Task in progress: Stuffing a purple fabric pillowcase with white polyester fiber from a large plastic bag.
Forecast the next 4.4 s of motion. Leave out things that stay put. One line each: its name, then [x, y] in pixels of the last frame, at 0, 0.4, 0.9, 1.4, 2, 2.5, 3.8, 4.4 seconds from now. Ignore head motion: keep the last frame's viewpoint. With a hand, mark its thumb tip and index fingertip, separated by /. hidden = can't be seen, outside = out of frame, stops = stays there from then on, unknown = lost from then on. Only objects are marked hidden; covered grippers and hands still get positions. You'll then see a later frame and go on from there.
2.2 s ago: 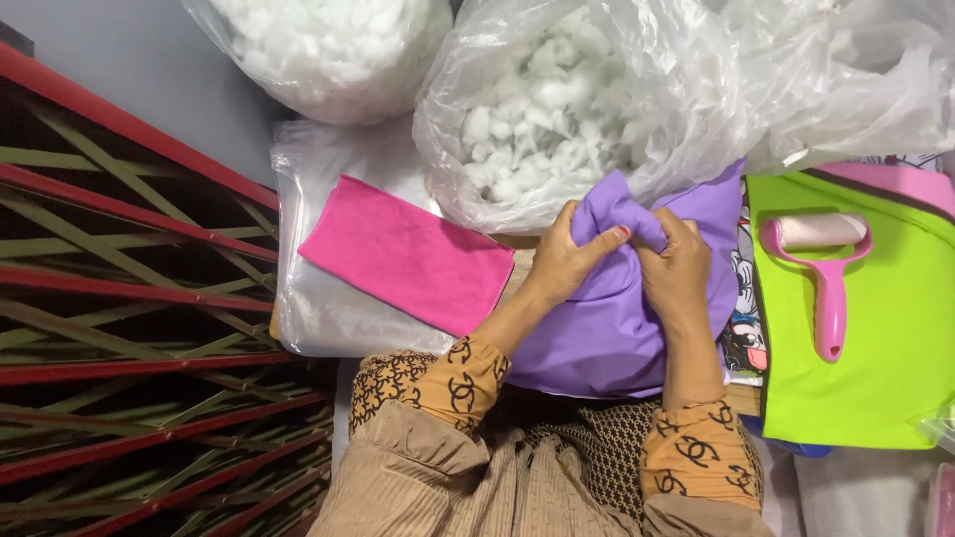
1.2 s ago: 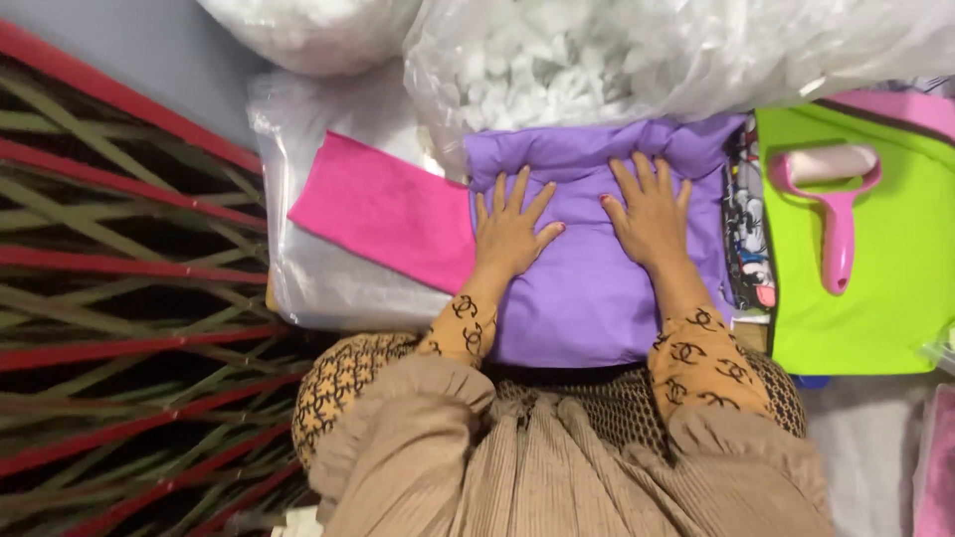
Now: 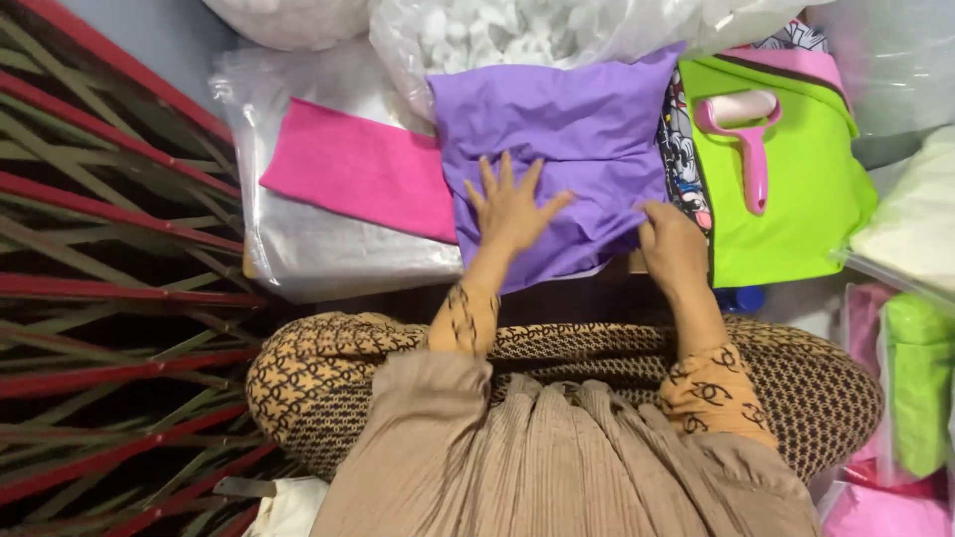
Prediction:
purple fabric pillowcase: [555, 167] [585, 170] [659, 165] [621, 151] [563, 194] [559, 198] [555, 178] [554, 184]
left hand: [575, 210]/[547, 175] [485, 197]/[488, 148] [411, 147]/[455, 81] [407, 222]/[419, 181] [440, 213]/[452, 216] [470, 232]/[485, 231] [523, 202]/[527, 183] [536, 252]/[535, 198]
right hand: [644, 231]/[636, 221] [752, 132]/[734, 90] unknown

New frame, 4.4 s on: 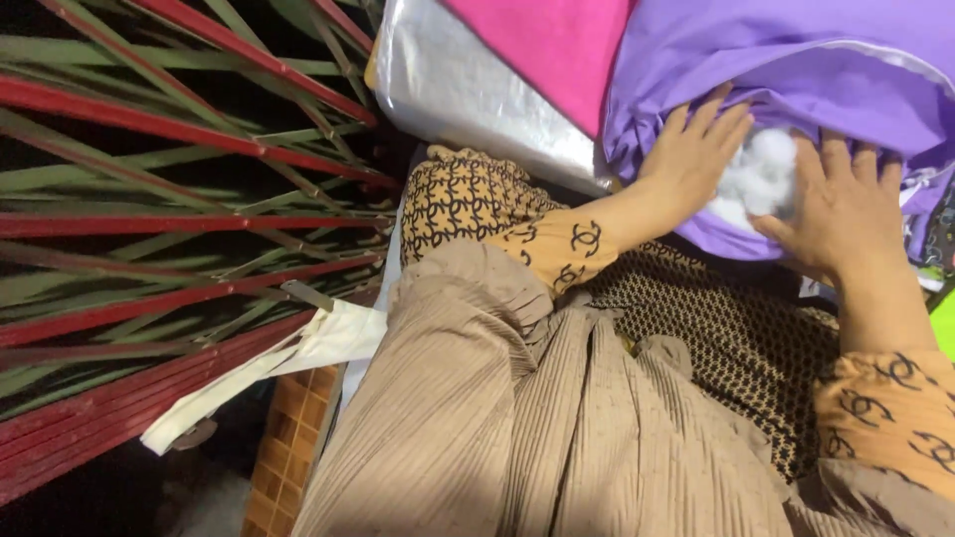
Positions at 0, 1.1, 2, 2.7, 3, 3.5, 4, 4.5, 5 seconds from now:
purple fabric pillowcase: [791, 104] [789, 97] [766, 124] [766, 124] [766, 124] [766, 124] [766, 135] [787, 131] [787, 131]
handful of white polyester fiber: hidden hidden hidden outside outside outside [770, 158] [810, 153] [833, 144]
left hand: [706, 186]/[751, 114] [782, 184]/[827, 113] outside outside outside [774, 60]/[803, 14] [703, 104]/[714, 91] [777, 186]/[793, 116] [732, 130]/[752, 133]
right hand: [749, 219]/[798, 134] [781, 167]/[797, 131] [874, 14]/outside outside outside outside [796, 200]/[841, 87] [828, 181]/[841, 123] [919, 164]/[917, 127]

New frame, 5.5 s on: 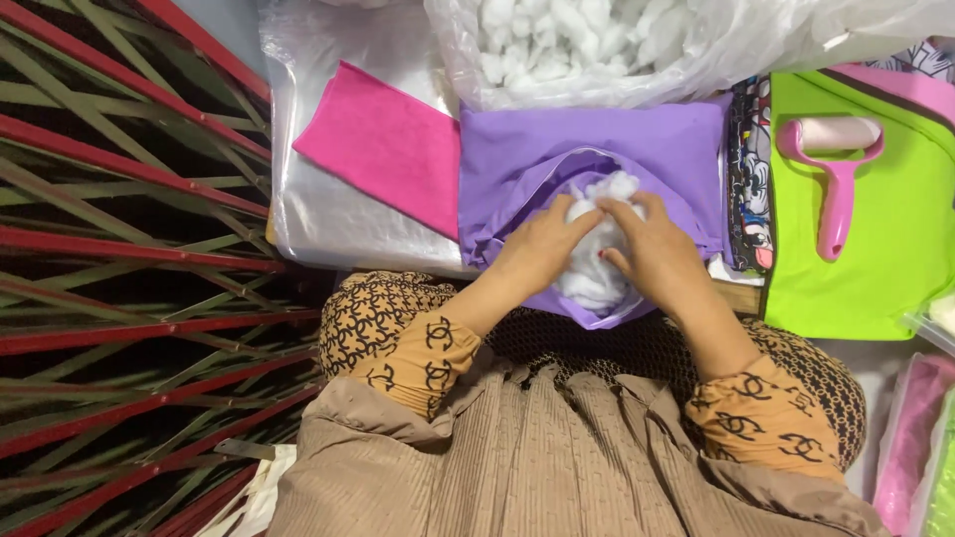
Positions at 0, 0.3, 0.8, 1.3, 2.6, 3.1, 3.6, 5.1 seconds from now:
handful of white polyester fiber: [606, 209] [616, 214] [607, 236] [615, 242] hidden hidden hidden hidden
left hand: [571, 247]/[600, 214] [573, 208]/[567, 202] [544, 237]/[566, 224] [556, 235]/[560, 240] [564, 240]/[578, 211] [583, 250]/[591, 229] [576, 212]/[573, 163] [554, 18]/outside
right hand: [605, 257]/[601, 203] [654, 247]/[650, 225] [646, 271]/[627, 215] [657, 247]/[650, 227] [584, 269]/[590, 218] [629, 261]/[606, 221] [585, 218]/[608, 161] outside

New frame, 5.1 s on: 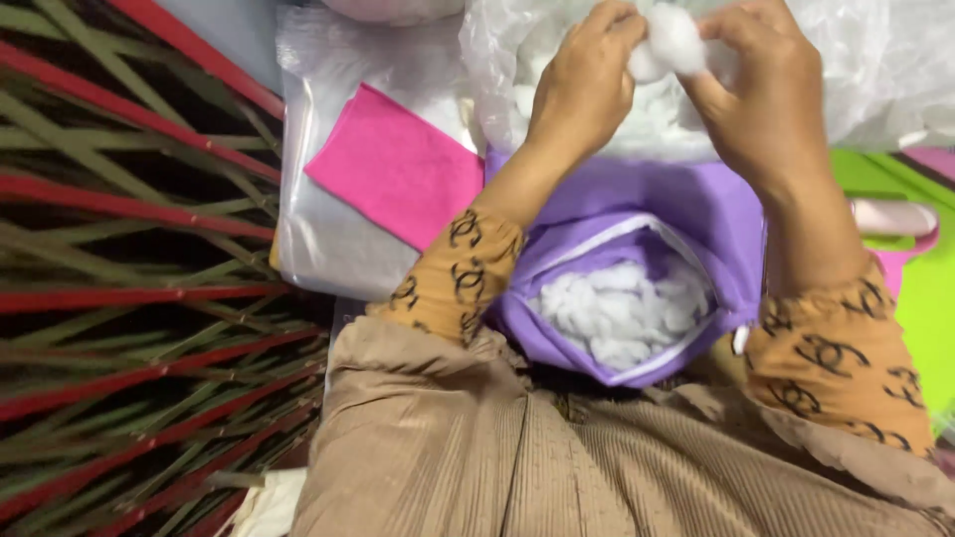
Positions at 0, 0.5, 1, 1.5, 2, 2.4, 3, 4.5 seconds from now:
handful of white polyester fiber: [667, 42] [622, 308] [652, 294] [649, 280] [632, 286] [650, 294] [657, 294] hidden
left hand: [606, 72]/[643, 42] [577, 319]/[601, 267] [612, 307]/[627, 295] [612, 270]/[625, 255] [586, 313]/[608, 288] [592, 292]/[618, 279] [579, 293]/[606, 262] [595, 297]/[591, 291]
right hand: [685, 66]/[694, 37] [633, 342]/[638, 272] [685, 306]/[676, 275] [677, 294]/[676, 283] [630, 343]/[622, 295] [683, 305]/[687, 277] [710, 329]/[689, 284] [622, 312]/[620, 273]

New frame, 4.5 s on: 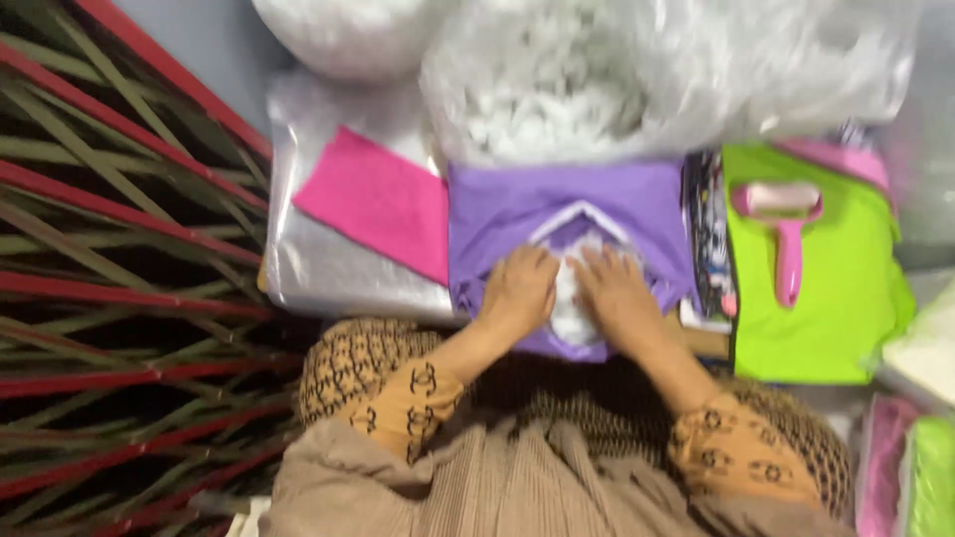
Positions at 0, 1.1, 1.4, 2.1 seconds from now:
left hand: [552, 283]/[548, 278] [569, 304]/[582, 262] [545, 167]/[546, 137] [558, 86]/[544, 68]
right hand: [578, 296]/[571, 263] [582, 307]/[580, 252] [591, 184]/[596, 132] [592, 98]/[583, 74]

